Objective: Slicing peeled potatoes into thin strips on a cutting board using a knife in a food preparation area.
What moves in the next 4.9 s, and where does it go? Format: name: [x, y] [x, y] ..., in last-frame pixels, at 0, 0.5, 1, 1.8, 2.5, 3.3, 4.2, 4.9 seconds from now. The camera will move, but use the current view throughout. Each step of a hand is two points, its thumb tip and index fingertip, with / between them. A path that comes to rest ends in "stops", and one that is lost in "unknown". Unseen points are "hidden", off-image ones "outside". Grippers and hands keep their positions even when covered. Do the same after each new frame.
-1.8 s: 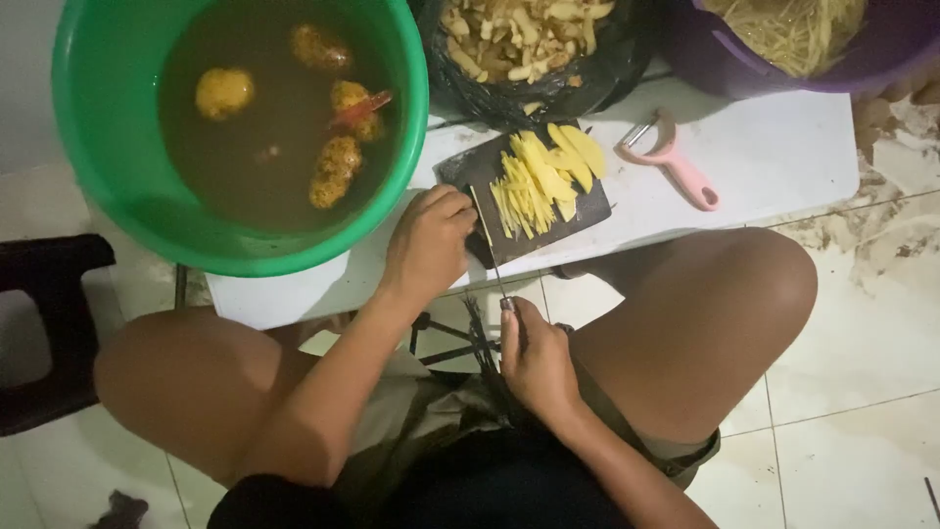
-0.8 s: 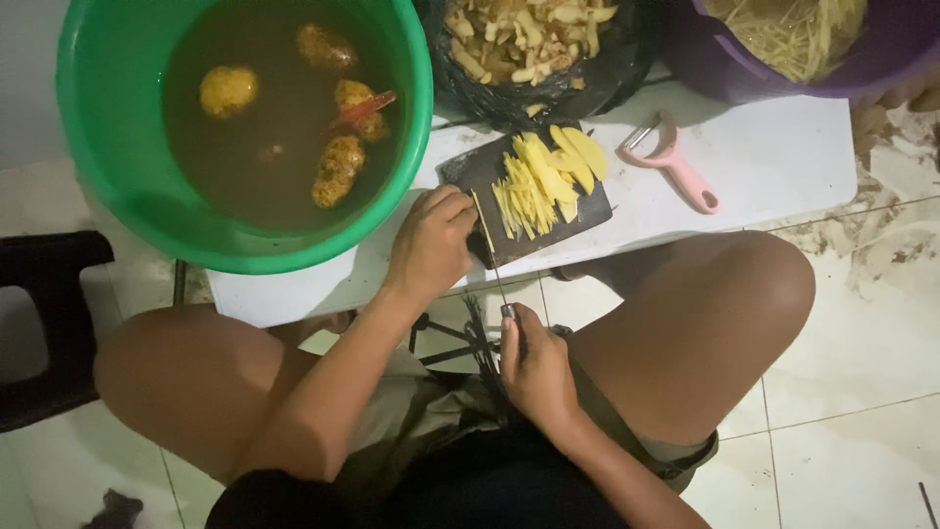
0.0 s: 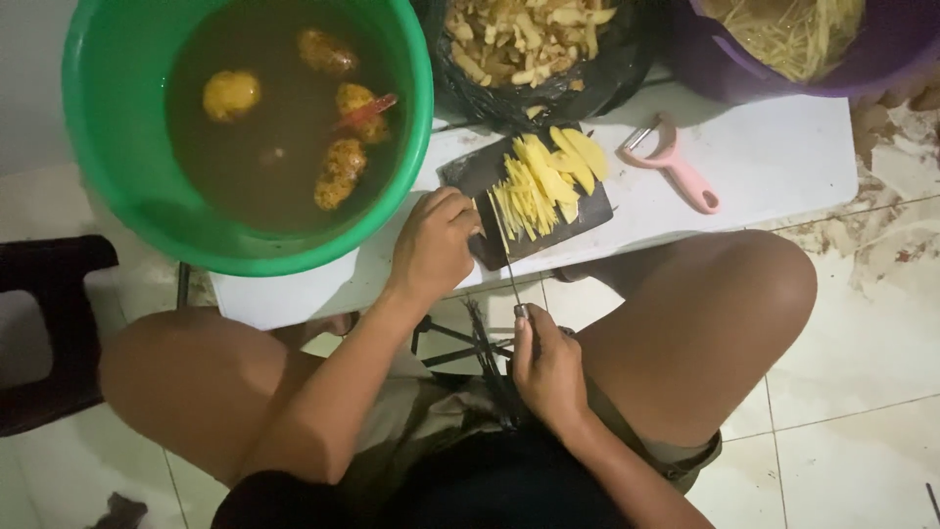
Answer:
left hand: [477, 218]/[479, 223] [507, 255]/[503, 223] [529, 275]/[511, 221] [469, 229]/[471, 224] [468, 228]/[474, 225] stops
right hand: [522, 322]/[522, 308] [526, 314]/[535, 295] [525, 313]/[534, 292] [528, 318]/[518, 301] [510, 322]/[510, 307] [509, 316]/[509, 302] [512, 325]/[512, 308] [520, 326]/[519, 312]

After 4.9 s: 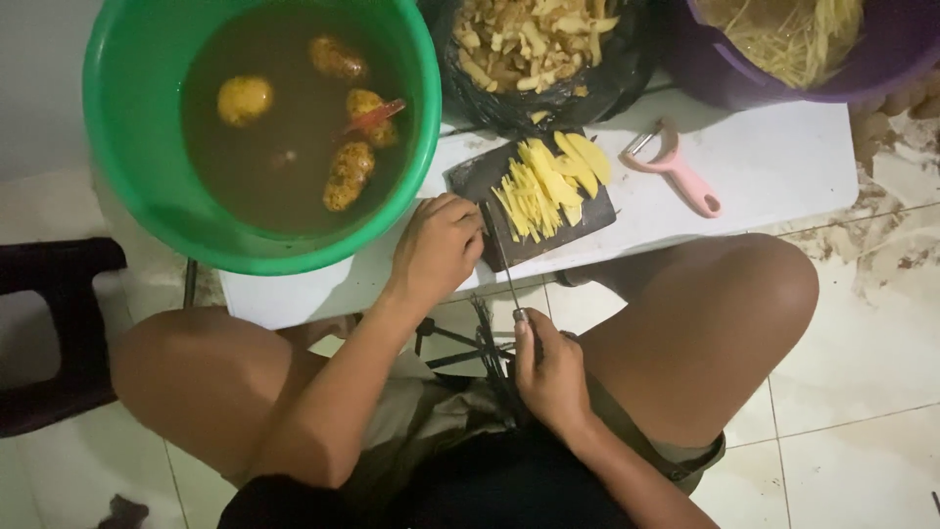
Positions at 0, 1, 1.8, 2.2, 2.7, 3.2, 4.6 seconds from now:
kitchen knife: [510, 285] [508, 285] [504, 283] [505, 279] [524, 265] [517, 274] [692, 233]
left hand: [477, 226]/[482, 223] [474, 227]/[480, 219] [465, 221]/[469, 222] [466, 222]/[471, 221] [478, 243]/[487, 206] [513, 254]/[497, 214] [600, 157]/[603, 158]
right hand: [522, 328]/[522, 314] [523, 330]/[519, 315] [521, 326]/[519, 311] [521, 320]/[517, 310] [525, 309]/[539, 287] [521, 313]/[532, 289] [685, 298]/[667, 269]

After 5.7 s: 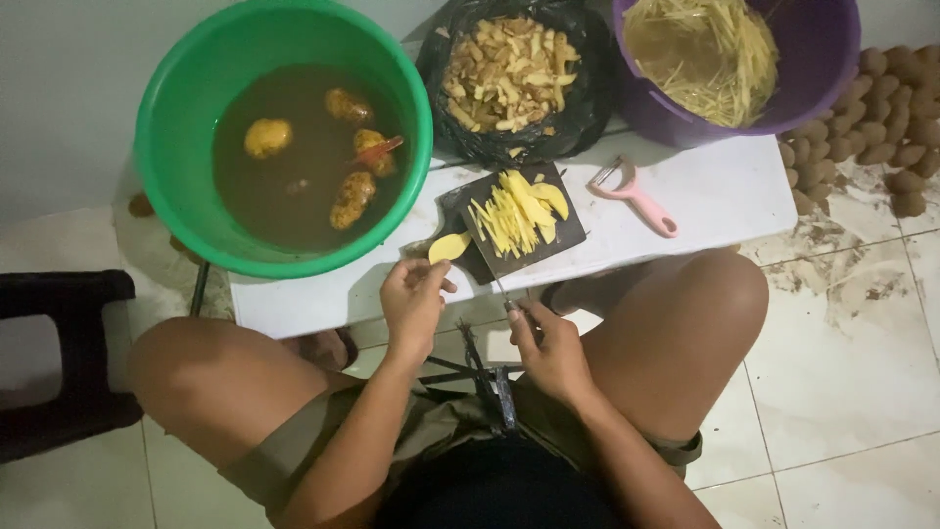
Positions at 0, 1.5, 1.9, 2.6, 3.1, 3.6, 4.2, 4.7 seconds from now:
kitchen knife: [498, 284] [588, 250] [589, 248] [592, 253] [497, 285] [507, 283] [502, 288] [499, 289]
oval yellow potato slice: [448, 247] hidden hidden hidden [460, 243] [465, 245] [475, 241] [477, 240]
left hand: [444, 265]/[436, 266] [524, 206]/[523, 200] [537, 190]/[557, 185] [532, 176]/[541, 179] [450, 244]/[458, 244] [457, 245]/[466, 243] [468, 254]/[472, 244] [475, 245]/[475, 246]
right hand: [517, 318]/[513, 309] [599, 292]/[582, 278] [601, 290]/[584, 274] [603, 294]/[583, 281] [516, 318]/[514, 308] [525, 311]/[523, 303] [518, 320]/[513, 314] [508, 324]/[509, 314]

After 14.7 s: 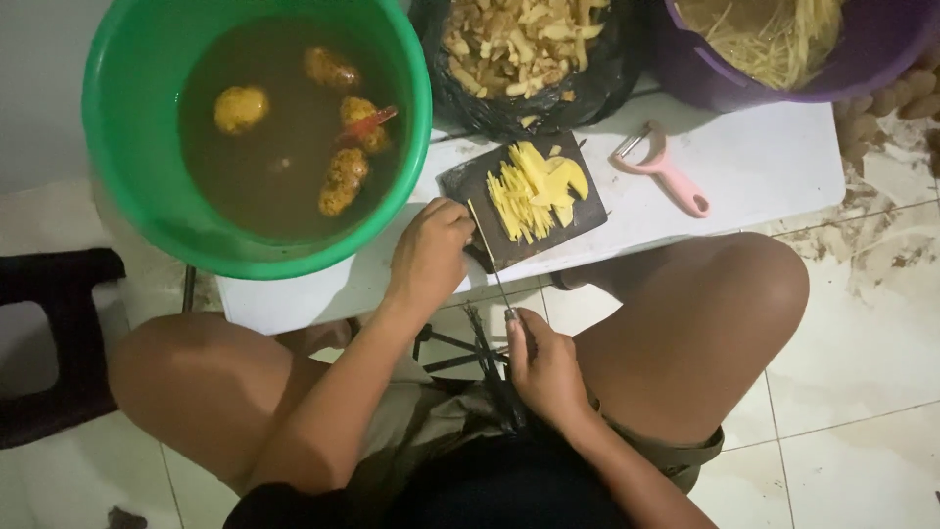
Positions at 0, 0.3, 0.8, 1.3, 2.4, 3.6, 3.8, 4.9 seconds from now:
kitchen knife: [501, 287] [509, 299] [529, 281] [535, 273] [538, 268] [481, 291] stops
left hand: [464, 235]/[470, 232] [455, 244]/[468, 243] [485, 232]/[490, 221] [535, 275]/[515, 218] [449, 249]/[455, 234] [446, 243]/[458, 234] [445, 240]/[457, 237] [455, 244]/[456, 241]
right hand: [513, 328]/[514, 317] [524, 344]/[527, 329] [526, 323]/[541, 300] [529, 319]/[544, 290] [555, 320]/[536, 299] [493, 329]/[495, 313] [496, 328]/[496, 314] [498, 334]/[500, 323]

